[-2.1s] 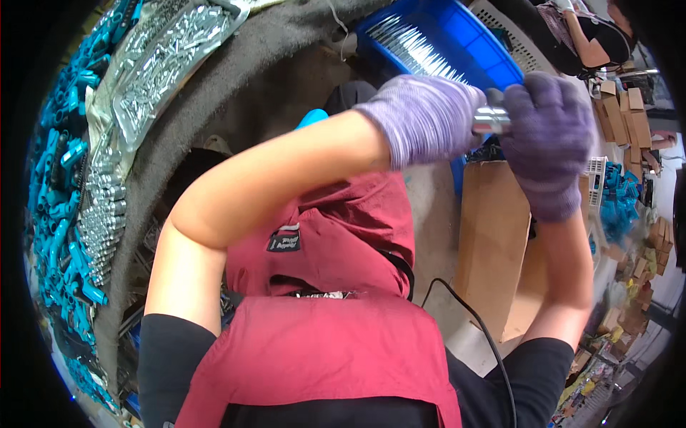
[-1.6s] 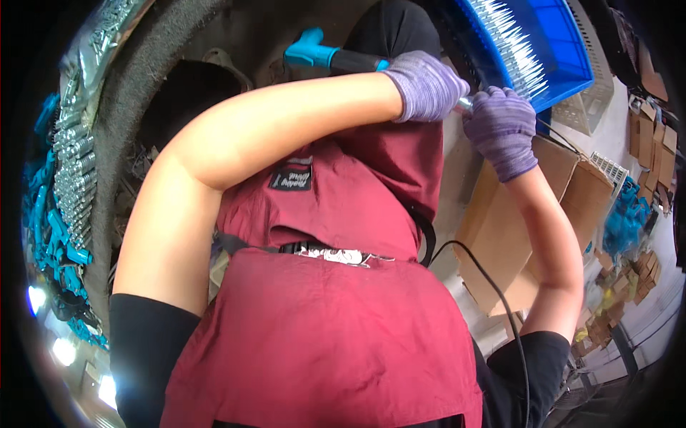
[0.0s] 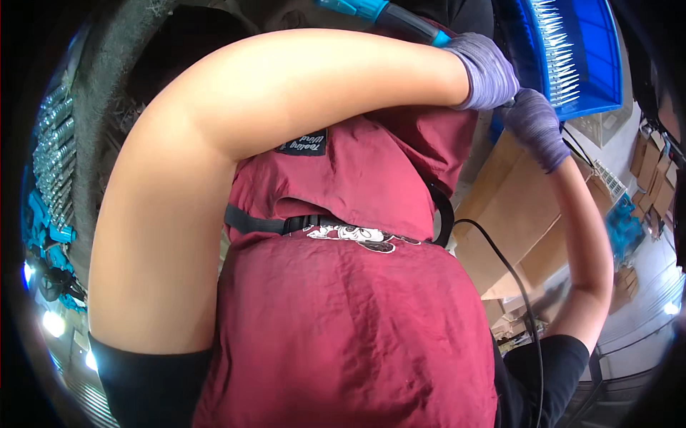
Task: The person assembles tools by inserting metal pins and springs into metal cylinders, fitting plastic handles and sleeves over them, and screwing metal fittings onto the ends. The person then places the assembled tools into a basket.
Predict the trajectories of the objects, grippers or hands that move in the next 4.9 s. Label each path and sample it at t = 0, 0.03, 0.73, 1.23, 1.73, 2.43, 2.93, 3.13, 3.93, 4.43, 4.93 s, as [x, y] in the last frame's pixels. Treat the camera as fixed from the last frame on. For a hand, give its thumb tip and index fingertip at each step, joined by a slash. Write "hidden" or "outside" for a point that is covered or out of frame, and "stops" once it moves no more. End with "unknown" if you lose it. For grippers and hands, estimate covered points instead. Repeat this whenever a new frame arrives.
teal and black handled tool with metal barrel: [450, 45] [452, 45] [487, 56] [438, 45] [449, 46] [568, 212] [459, 114] [488, 117] [481, 157] [616, 154] [450, 51]
left hand: [493, 94]/[488, 84] [493, 96]/[489, 86] [505, 88]/[502, 79] [491, 86]/[488, 79] [509, 90]/[507, 71] [624, 151]/[620, 134] [333, 15]/[329, 18] [380, 35]/[373, 37] [504, 138]/[499, 117] [631, 198]/[638, 156] [500, 103]/[495, 94]
right hand: [502, 99]/[512, 92] [498, 102]/[505, 95] [533, 80]/[537, 72] [503, 97]/[511, 94] [523, 108]/[537, 95] [522, 177]/[533, 179] [435, 134]/[434, 139] [460, 128]/[467, 133] [461, 199]/[474, 186] unknown

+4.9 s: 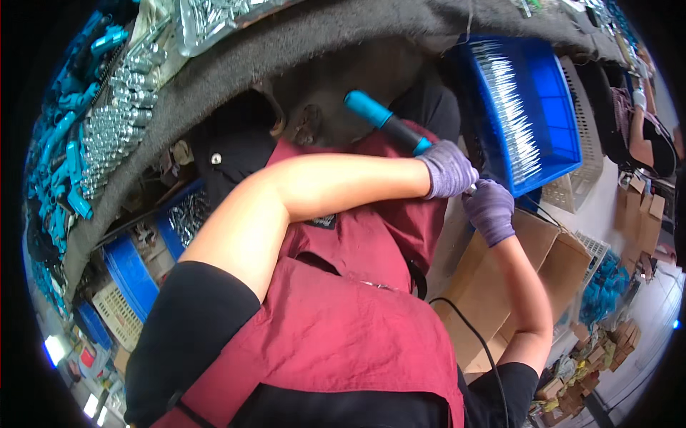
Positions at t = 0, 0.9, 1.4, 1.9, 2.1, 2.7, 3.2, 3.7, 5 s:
teal and black handled tool with metal barrel: [426, 149] [420, 144] [423, 141] [537, 216] [535, 234] [427, 204] [443, 198] [426, 231] [433, 134]
left hand: [463, 186]/[459, 179] [466, 175]/[458, 168] [468, 167]/[464, 159] [611, 194]/[603, 181] [578, 220]/[581, 199] [376, 124]/[367, 124] [398, 140]/[386, 141] [392, 145]/[386, 144] [468, 163]/[468, 154]
right hand: [466, 191]/[477, 190] [475, 174]/[483, 173] [483, 169]/[487, 158] [461, 231]/[456, 205] [474, 238]/[473, 236] [408, 223]/[407, 230] [421, 214]/[418, 220] [404, 254]/[403, 260] [493, 153]/[503, 153]

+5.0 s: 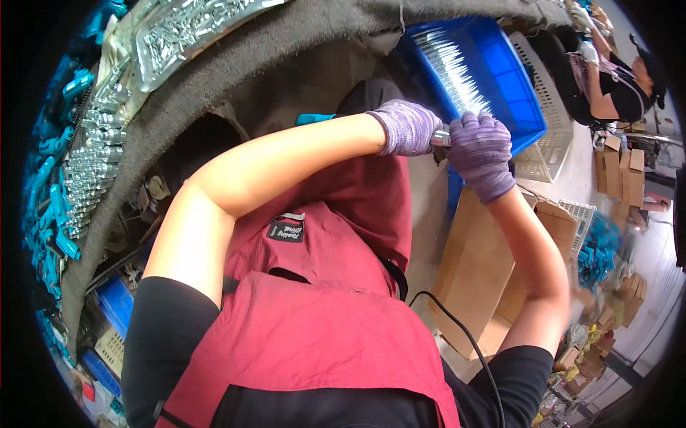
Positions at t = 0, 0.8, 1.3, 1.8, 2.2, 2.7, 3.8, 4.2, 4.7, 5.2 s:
teal and black handled tool with metal barrel: [386, 126] [378, 120] [386, 125] [388, 117] [405, 121] [378, 122] [330, 119] [429, 133] [413, 221] [415, 203]
left hand: [425, 149]/[425, 139] [424, 152]/[418, 143] [422, 144]/[421, 139] [422, 155]/[425, 149] [427, 146]/[426, 141] [417, 145]/[418, 142] [448, 85]/[430, 75] [471, 33]/[467, 43] [483, 60]/[493, 71] [361, 107]/[365, 120]
right hand: [448, 133]/[460, 131] [428, 153]/[440, 151] [436, 142]/[444, 132] [434, 163]/[440, 158] [444, 143]/[453, 132] [433, 151]/[441, 145] [452, 116]/[461, 103] [394, 188]/[412, 149] [403, 259]/[412, 247] [400, 215]/[406, 221]

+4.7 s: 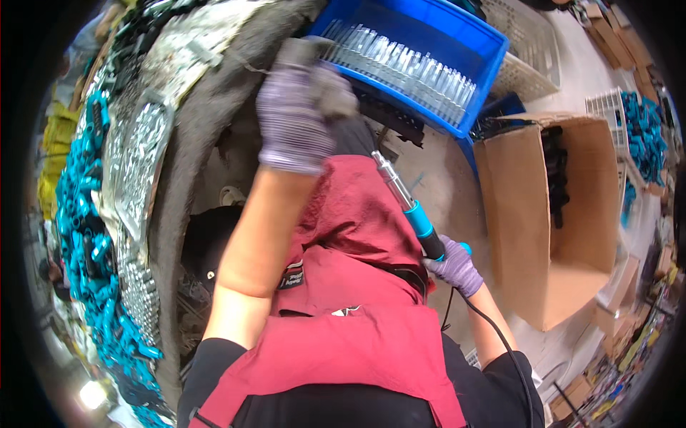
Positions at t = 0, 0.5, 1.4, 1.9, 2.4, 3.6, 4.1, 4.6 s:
teal and black handled tool with metal barrel: [418, 219] [440, 187] [394, 172] [303, 160] [315, 155] [318, 155] [271, 247] hidden
left hand: [313, 55]/[332, 54] [291, 158]/[304, 165] [447, 149]/[434, 146] [364, 157]/[350, 141] [357, 158]/[353, 154] [360, 156]/[352, 151] [267, 238]/[267, 236] [240, 242]/[244, 231]
right hand: [422, 263]/[430, 244] [430, 206]/[439, 208] [436, 198]/[464, 152] [364, 116]/[370, 102] [381, 158]/[394, 148] [376, 149]/[386, 136] [288, 247]/[277, 223] [267, 251]/[267, 243]

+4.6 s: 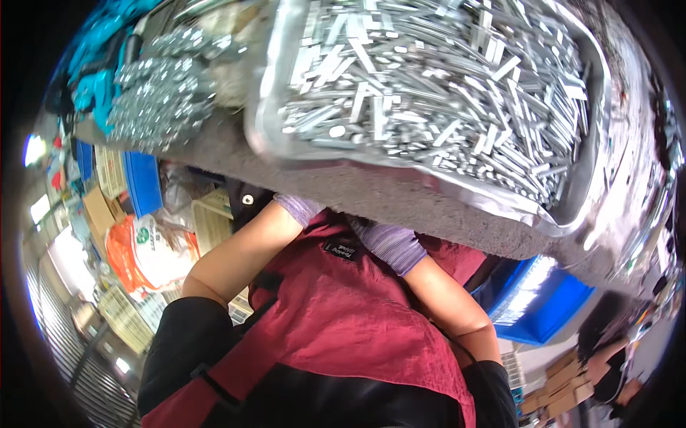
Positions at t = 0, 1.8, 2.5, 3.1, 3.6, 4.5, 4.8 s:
teal and black handled tool with metal barrel: hidden [389, 189] [390, 170] [396, 180] [394, 185] [389, 194] [374, 209]
left hand: [336, 155]/[349, 141] [382, 204]/[395, 197] [394, 214]/[402, 181] [433, 221]/[432, 211] [426, 191]/[424, 185] [345, 145]/[363, 141] [318, 142]/[326, 151]
right hand: [346, 213]/[351, 196] [391, 224]/[391, 193] [411, 172]/[405, 154] [402, 190]/[399, 172] [398, 166]/[390, 149] [386, 278]/[374, 248] [382, 314]/[356, 312]

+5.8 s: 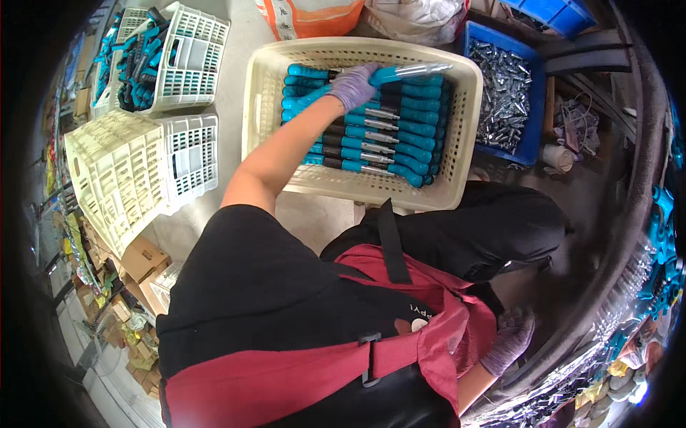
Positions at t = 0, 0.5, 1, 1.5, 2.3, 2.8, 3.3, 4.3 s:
teal and black handled tool with metal barrel: [375, 78] [346, 96] [355, 98] [365, 94] hidden hidden hidden hidden
left hand: [380, 92]/[380, 67] [329, 100]/[338, 88] [327, 98]/[316, 89] [336, 91]/[327, 71] [550, 345]/[563, 344] [569, 349]/[564, 335] [548, 345]/[553, 347] [608, 304]/[607, 303]
right hand: [529, 317]/[527, 305] [523, 298]/[524, 292] [520, 299]/[522, 292] [506, 300]/[508, 292] [507, 387]/[506, 384] [541, 395]/[542, 394] [555, 386]/[556, 386] [536, 392]/[538, 396]

